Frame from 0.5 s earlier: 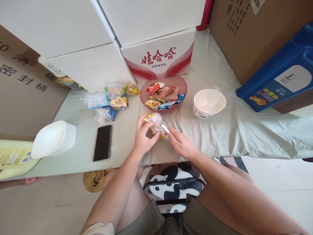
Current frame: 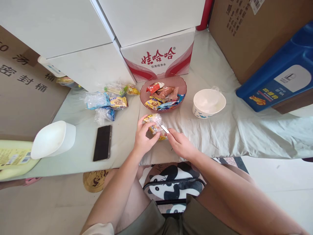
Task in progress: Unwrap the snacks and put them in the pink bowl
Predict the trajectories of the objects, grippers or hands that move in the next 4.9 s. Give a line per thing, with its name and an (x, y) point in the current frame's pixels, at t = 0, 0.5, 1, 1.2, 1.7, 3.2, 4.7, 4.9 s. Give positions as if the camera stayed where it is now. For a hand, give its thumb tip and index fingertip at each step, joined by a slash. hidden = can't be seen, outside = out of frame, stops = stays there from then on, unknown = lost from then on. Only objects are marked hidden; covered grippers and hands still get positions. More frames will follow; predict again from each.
white utility knife: (165, 130) (165, 131) (166, 133) (170, 131) (179, 124) (175, 122) stops
clear plastic wrap: (155, 125) (157, 126) (157, 128) (158, 127) (158, 127) (159, 130) stops
left hand: (158, 132)/(155, 125) (159, 133)/(156, 125) (160, 134)/(157, 126) (159, 133)/(156, 125) (159, 133)/(149, 121) (144, 125)/(142, 125) (148, 129)/(147, 132) (148, 129)/(148, 133)
right hand: (167, 133)/(166, 139) (166, 135)/(166, 140) (167, 137)/(167, 139) (171, 135)/(170, 136) (180, 128)/(177, 122) (183, 126)/(178, 123) (177, 131)/(175, 132) (176, 131)/(175, 133)

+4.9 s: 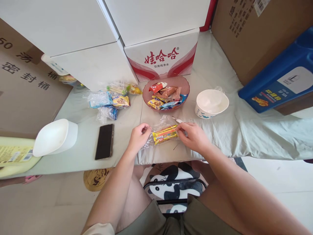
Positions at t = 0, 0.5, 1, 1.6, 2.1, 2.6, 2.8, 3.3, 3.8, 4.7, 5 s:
clear plastic wrap: (161, 131) (161, 131) (161, 132) (160, 133) (158, 138) (159, 138) (160, 135) (160, 136) (162, 134) (161, 134) (165, 136)
yellow snack bar: (165, 136) (165, 136) (165, 136) (165, 136) (165, 136) (167, 134) (169, 133) (172, 132) (176, 128) (174, 131) (173, 131)
left hand: (151, 128)/(150, 132) (152, 129)/(151, 132) (152, 129)/(152, 133) (157, 133)/(155, 131) (161, 130)/(157, 131) (158, 128)/(156, 128) (159, 131)/(155, 130) (158, 146)/(155, 133) (160, 132)/(156, 129) (159, 133)/(157, 132) (169, 140)/(167, 136)
right hand: (179, 131)/(177, 132) (179, 131)/(177, 132) (178, 132)/(176, 133) (177, 134)/(172, 130) (173, 135)/(164, 129) (176, 135)/(167, 126) (176, 135)/(169, 125) (175, 136)/(170, 123) (174, 133)/(176, 126) (177, 136)/(172, 127) (177, 137)/(171, 128)

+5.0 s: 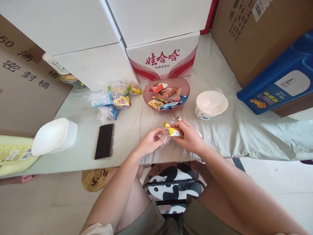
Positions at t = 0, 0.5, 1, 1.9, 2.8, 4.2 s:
right hand: (177, 138)/(171, 128) (177, 139)/(169, 131) (175, 142)/(168, 132) (172, 134)/(170, 127) (169, 141)/(169, 128) (176, 131)/(178, 134)

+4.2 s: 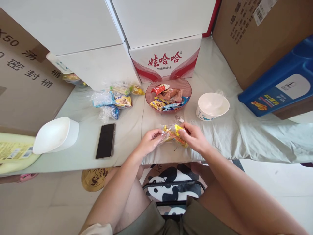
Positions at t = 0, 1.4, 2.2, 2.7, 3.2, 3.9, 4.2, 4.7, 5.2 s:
clear plastic wrap: (168, 134) (160, 131) (159, 136) (148, 140) (147, 147) (144, 145) (144, 145) (151, 144) (142, 145)
yellow snack bar: (180, 133) (192, 128) (207, 111) (170, 103) (170, 103) (170, 103) hidden hidden hidden
yellow snack bar: hidden (168, 135) (159, 136) (155, 133) (158, 134) (163, 104) stops
yellow snack bar: hidden (158, 132) (150, 135) (150, 135) (150, 135) (150, 135) (150, 135) (142, 136) (102, 158)
left hand: (168, 135)/(165, 138) (138, 122)/(136, 123) (138, 122)/(138, 123) (130, 124)/(130, 125) (130, 124)/(131, 126) (128, 121)/(129, 124) (130, 119)/(130, 123) (129, 120)/(129, 123) (126, 117)/(125, 121)
right hand: (177, 131)/(179, 135) (180, 131)/(188, 128) (195, 115)/(197, 93) (159, 142)/(158, 135) (165, 147)/(166, 142) (154, 131)/(151, 126) (161, 112)/(162, 110) (155, 139)/(155, 132) (157, 148)/(156, 147)

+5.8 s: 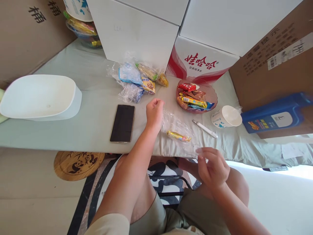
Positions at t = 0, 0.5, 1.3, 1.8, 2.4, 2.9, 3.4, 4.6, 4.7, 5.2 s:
clear plastic wrap: (179, 136) (168, 146) (173, 139) (175, 132) (184, 138) (184, 136) (178, 135) (196, 125) stops
yellow snack bar: (179, 136) (179, 136) (191, 134) (205, 129) (201, 131) (199, 98) (200, 89) stops
left hand: (162, 102)/(162, 106) (161, 103)/(161, 106) (161, 102)/(161, 105) (161, 101)/(161, 104) (168, 103)/(168, 104) (170, 104)/(168, 105) (162, 105)/(163, 105) (184, 125)/(176, 118) (184, 128)/(175, 122) (179, 121)/(165, 120)
right hand: (199, 155)/(197, 156) (180, 169)/(173, 170) (194, 138)/(192, 132) (176, 151)/(171, 135) (202, 134)/(199, 129) (213, 106)/(211, 94) (186, 145)/(181, 138) (214, 135)/(211, 137) (216, 133)/(215, 136) (217, 131)/(215, 133)

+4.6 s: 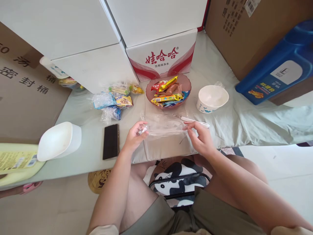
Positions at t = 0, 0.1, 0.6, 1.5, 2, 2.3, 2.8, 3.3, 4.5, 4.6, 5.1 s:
clear plastic wrap: (165, 126) (167, 127) (167, 126) (164, 132) (165, 131) (166, 128) (163, 131) (163, 136) (169, 158) (170, 151) (174, 135)
left hand: (150, 131)/(147, 125) (151, 134)/(148, 128) (145, 129)/(136, 131) (144, 127)/(141, 128) (143, 126)/(141, 128) (141, 124)/(138, 129) (140, 124)/(138, 127) (148, 127)/(147, 124) (163, 141)/(160, 134) (152, 127)/(154, 121) (170, 135)/(172, 130)
right hand: (187, 130)/(186, 133) (191, 127)/(190, 130) (193, 124)/(192, 125) (188, 126)/(188, 129) (190, 125)/(190, 127) (194, 119)/(195, 122) (187, 128)/(186, 123) (179, 138)/(176, 138) (173, 152)/(173, 153) (173, 147)/(176, 152) (179, 131)/(178, 130)

